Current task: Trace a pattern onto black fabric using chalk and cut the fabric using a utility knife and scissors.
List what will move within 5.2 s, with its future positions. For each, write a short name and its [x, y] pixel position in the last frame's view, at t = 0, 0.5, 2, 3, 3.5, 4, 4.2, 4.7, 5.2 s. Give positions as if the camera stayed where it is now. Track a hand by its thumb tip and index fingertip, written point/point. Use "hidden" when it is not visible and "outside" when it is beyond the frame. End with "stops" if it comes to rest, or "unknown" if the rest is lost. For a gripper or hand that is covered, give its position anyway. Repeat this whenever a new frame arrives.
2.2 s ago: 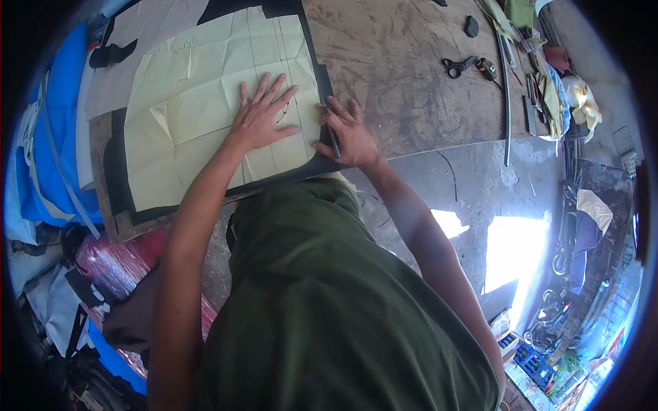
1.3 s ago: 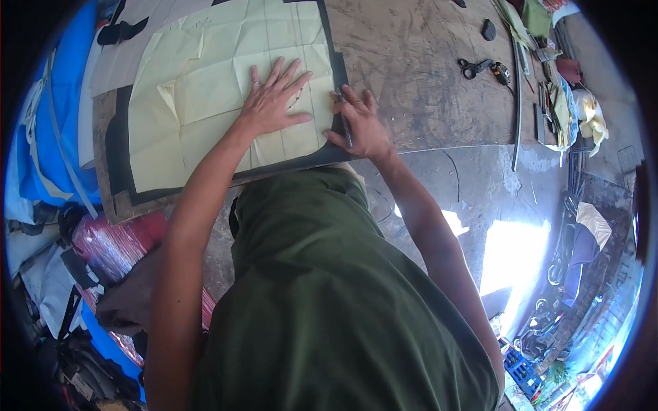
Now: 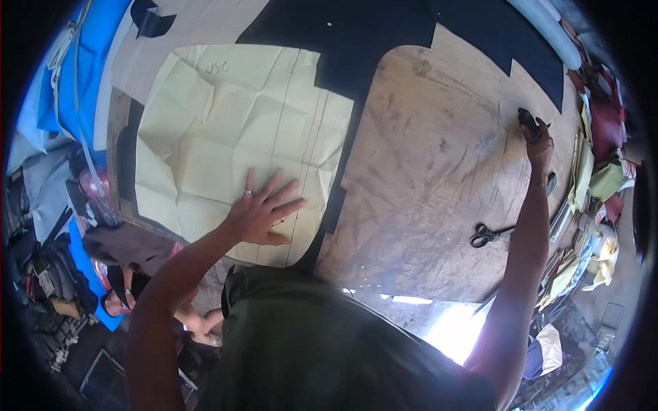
black marking pen: [542, 126] hidden [335, 211] [336, 228] [336, 229] hidden hidden hidden [278, 254]
black curved brake pad weight: [528, 123] [355, 167] [300, 115] stops
gray grooved brake pad weight: [551, 183] [551, 183] [551, 183] [551, 183] [551, 183] [551, 183] [550, 189] [366, 200] [256, 237]
right hand: [519, 126]/[530, 118] [357, 179]/[362, 150] [315, 214]/[326, 187] [311, 230]/[326, 200] [318, 231]/[333, 202] [502, 229]/[507, 223] [532, 175]/[533, 171] [382, 229]/[381, 212] [277, 252]/[267, 242]

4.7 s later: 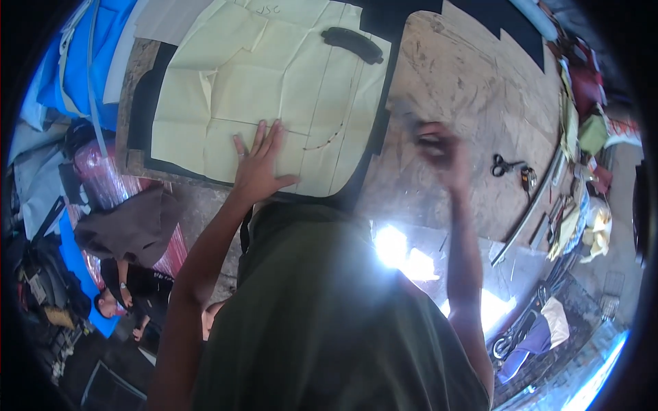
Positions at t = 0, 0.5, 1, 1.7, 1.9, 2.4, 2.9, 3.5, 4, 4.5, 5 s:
black marking pen: hidden [326, 178] [346, 152] [344, 152] [345, 154] [358, 153] [365, 152] [371, 152] [378, 142] [380, 142] [407, 49]
gray grooved brake pad weight: [409, 121] [297, 164] [304, 170] stops
right hand: [423, 150]/[423, 131] [318, 182]/[311, 167] [322, 151]/[326, 151] [323, 152]/[327, 152] [326, 152]/[329, 153] [338, 153]/[339, 155] [346, 148]/[349, 150] [353, 145]/[354, 145] [359, 135]/[360, 138] [362, 132]/[363, 133] [389, 42]/[388, 39]

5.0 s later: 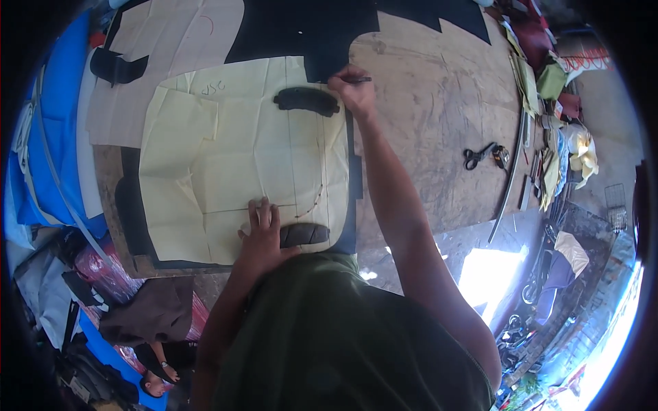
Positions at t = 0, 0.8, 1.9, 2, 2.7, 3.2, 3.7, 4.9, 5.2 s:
black marking pen: [354, 80] [346, 77] [368, 229] [359, 252] [324, 257] [431, 182] [443, 174] hidden hidden
black tailor's scissors: [477, 156] [477, 156] [477, 156] [477, 156] [477, 156] [477, 156] [476, 154] [274, 293] [252, 281]
left hand: [298, 252]/[273, 207] [300, 253]/[274, 207] [273, 240]/[270, 204] [274, 241]/[271, 203] unknown
right hand: [335, 83]/[333, 80] [329, 80]/[329, 80] [349, 231]/[361, 211] [333, 247]/[337, 239] [314, 265]/[315, 260] [426, 191]/[433, 178] [473, 158]/[474, 158] [253, 303]/[270, 284] [229, 287]/[250, 273]

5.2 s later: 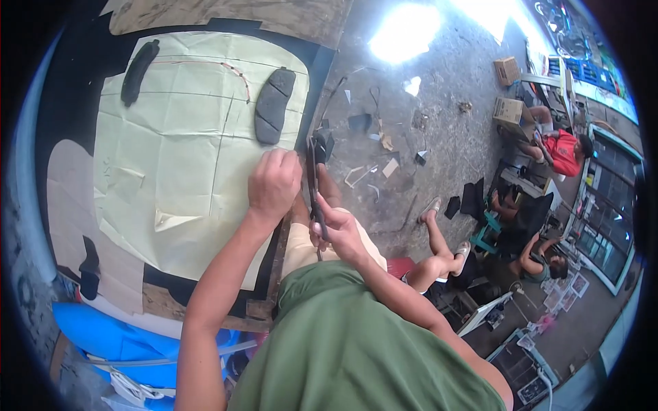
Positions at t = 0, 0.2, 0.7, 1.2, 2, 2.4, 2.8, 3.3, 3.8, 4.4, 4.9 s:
black tailor's scissors: [315, 197] [305, 195] [298, 184] [297, 187] [297, 181] [297, 179] [298, 177] [300, 175] [303, 166] [314, 152] [322, 130]
right hand: [313, 229]/[314, 195] [298, 224]/[306, 190] [290, 212]/[305, 182] [288, 215]/[304, 185] [287, 207]/[305, 179] [287, 207]/[305, 179] [286, 205]/[307, 176] [287, 205]/[307, 177] [290, 196]/[311, 166] [303, 187]/[321, 155] [315, 172]/[329, 139]

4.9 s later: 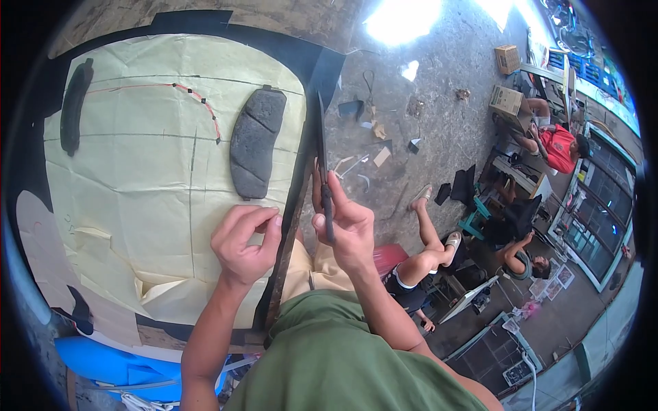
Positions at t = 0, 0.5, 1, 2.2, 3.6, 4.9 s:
black tailor's scissors: [325, 180] [333, 159] [336, 157] [355, 130] [359, 125] [357, 110]
left hand: [273, 219]/[274, 211] [266, 137]/[271, 113] [262, 111]/[268, 81] [261, 116]/[270, 84] [241, 110]/[253, 73] [243, 101]/[254, 72]
right hand: [313, 220]/[329, 173] [326, 209]/[335, 162] [329, 209]/[334, 160] [367, 177]/[357, 127] [381, 175]/[362, 130] [374, 163]/[362, 111]

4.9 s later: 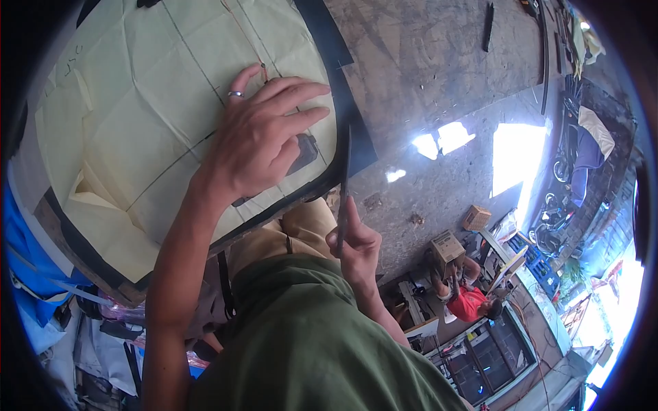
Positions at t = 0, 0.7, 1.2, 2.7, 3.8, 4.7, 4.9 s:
black tailor's scissors: [344, 195] [353, 182] [356, 172] [356, 133] [348, 86] [340, 56] [341, 58]
left hand: [292, 131]/[319, 118] [281, 134]/[317, 112] [273, 132]/[309, 112] [362, 205]/[373, 174] [371, 208]/[381, 176] [375, 209]/[386, 177] [376, 212]/[388, 181]
right hand: [325, 239]/[347, 198] [341, 231]/[356, 189] [346, 218]/[358, 177] [360, 181]/[363, 140] [350, 127]/[351, 85] [338, 89]/[332, 75] [338, 90]/[334, 80]

